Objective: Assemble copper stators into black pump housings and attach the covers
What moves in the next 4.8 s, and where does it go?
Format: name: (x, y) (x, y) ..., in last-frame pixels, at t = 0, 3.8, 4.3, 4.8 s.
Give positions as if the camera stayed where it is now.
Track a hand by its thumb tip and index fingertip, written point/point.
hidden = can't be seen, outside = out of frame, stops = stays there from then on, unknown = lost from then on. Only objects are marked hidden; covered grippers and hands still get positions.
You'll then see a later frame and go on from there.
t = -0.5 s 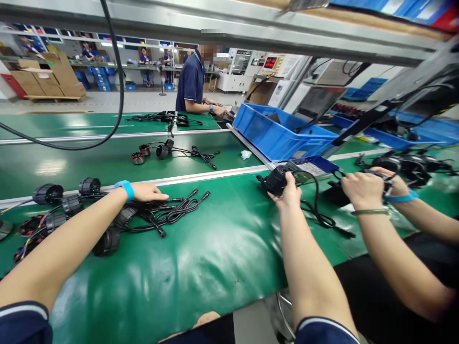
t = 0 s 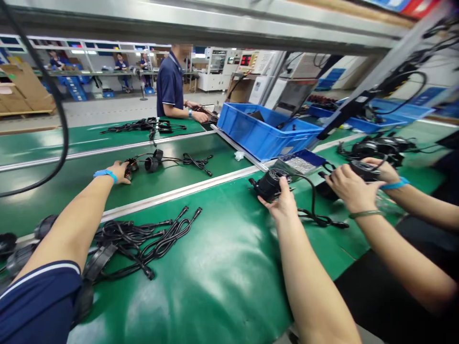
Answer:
assembled black pump with cable: (270, 186) (263, 221) stops
pair of copper stators with wired covers: (131, 169) (136, 222) stops
copper stator: hidden (21, 318) (29, 314) outside
black pump cover with cable: hidden (91, 338) (91, 338) outside
left hand: (129, 184)/(126, 163) outside outside outside
right hand: (279, 176)/(278, 181) (154, 313)/(150, 310) (61, 300)/(45, 301) outside

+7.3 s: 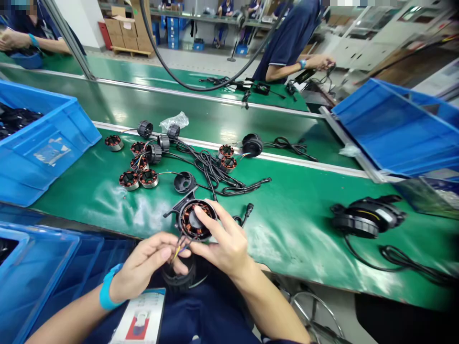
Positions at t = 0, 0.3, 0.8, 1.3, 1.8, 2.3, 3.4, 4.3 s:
black pump housing: (194, 218) (190, 217) (181, 199) (193, 216) (191, 219) (191, 225) (205, 218) (217, 217)
copper stator: (196, 220) (191, 218) (180, 203) (193, 216) (192, 218) hidden hidden hidden
black pump cover with cable: (179, 270) (184, 264) (184, 248) (246, 210) (213, 200) (204, 209) (191, 217) (206, 213)
left hand: (167, 243)/(177, 237) (195, 239)/(180, 201) (195, 211)/(174, 213) (201, 226)/(189, 223) (196, 235)/(192, 228) (177, 229)/(188, 226) (205, 233)/(206, 201) (216, 228)/(216, 203)
right hand: (187, 233)/(198, 207) (185, 229)/(191, 207) (177, 324)/(159, 286) (223, 206)/(267, 179) (203, 209)/(209, 178) (196, 222)/(201, 194) (191, 238)/(204, 188) (226, 232)/(229, 196)

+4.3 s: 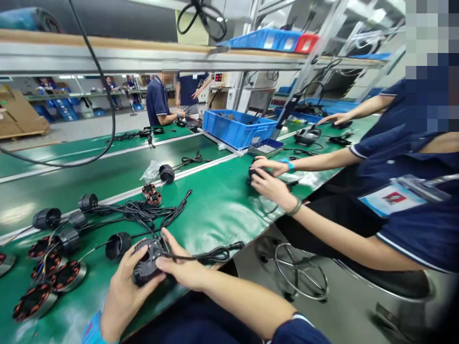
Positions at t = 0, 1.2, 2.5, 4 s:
black pump housing: (152, 260) (197, 236) (244, 164) (239, 166)
black pump cover with cable: (146, 264) (190, 234) (244, 159) hidden
left hand: (157, 272)/(145, 248) (199, 246)/(188, 221) (247, 168)/(241, 152) (222, 273)/(219, 252)
right hand: (156, 270)/(160, 231) (224, 214)/(214, 221) (263, 166)/(269, 167) (195, 200)/(194, 193)

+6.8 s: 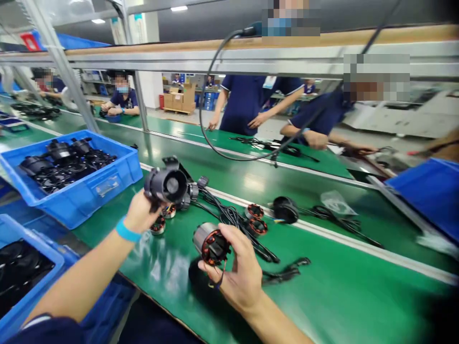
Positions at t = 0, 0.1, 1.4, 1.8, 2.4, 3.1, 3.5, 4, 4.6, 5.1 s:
black pump housing: hidden (181, 201) (192, 242) (190, 242) (186, 242) (191, 239) (198, 254) (204, 264) (200, 265) (208, 268)
copper stator: (212, 244) (221, 243) (195, 246) (190, 247) (183, 247) (192, 237) (197, 255) (203, 265) (199, 266) hidden
black pump cover with cable: (201, 277) (208, 270) (203, 300) hidden hidden (195, 297) (219, 309) (251, 260) (234, 240) (226, 250)
right hand: (201, 261)/(221, 228) (211, 265)/(235, 228) (183, 259)/(205, 241) unknown

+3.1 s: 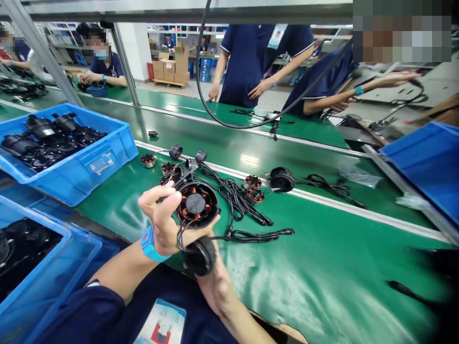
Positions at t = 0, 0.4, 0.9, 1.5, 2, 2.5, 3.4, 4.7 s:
black pump housing: (195, 204) (200, 221) (206, 230) (203, 231) (211, 232) (205, 232) (218, 234) (214, 229)
copper stator: (195, 204) (200, 222) (206, 231) (203, 231) hidden hidden hidden hidden
black pump cover with cable: (199, 256) (222, 263) (252, 221) (234, 207) (228, 216) (217, 216) (205, 228) (205, 225)
left hand: (215, 210)/(177, 190) (215, 236)/(193, 201) (216, 240)/(207, 234) (212, 246)/(201, 238) (205, 246)/(209, 235) (196, 236)/(199, 228) (214, 245)/(214, 213) (218, 244)/(218, 214)
right hand: (222, 294)/(200, 237) (219, 287)/(226, 235) (244, 239)/(259, 204) (232, 222)/(239, 190) (238, 231)/(221, 196) (222, 233)/(211, 198) (208, 254)/(211, 207) (203, 254)/(214, 204)

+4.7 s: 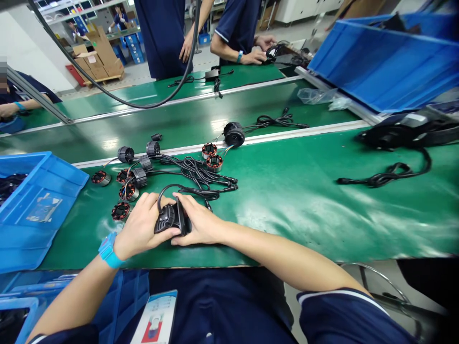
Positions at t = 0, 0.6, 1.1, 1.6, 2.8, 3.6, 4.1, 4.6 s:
black pump housing: (178, 219) (178, 223) (302, 139) (342, 124) (334, 127) stops
black pump cover with cable: (166, 220) (169, 226) (299, 135) (340, 119) (335, 121) (342, 117) stops
small black plastic part: (156, 138) (156, 138) (156, 138) (156, 138) (156, 138) (156, 138) (268, 116) hidden
left hand: (181, 232)/(174, 203) (181, 237)/(158, 210) (308, 154)/(297, 122) (346, 136)/(348, 106) (336, 135)/(345, 105) (236, 105)/(230, 104) (264, 122)/(253, 113) (327, 233)/(350, 210)
right hand: (176, 246)/(174, 194) (210, 194)/(203, 197) (359, 150)/(358, 146) (352, 143)/(358, 139) (374, 141)/(376, 137) (378, 137)/(384, 134) (327, 145)/(340, 127) outside

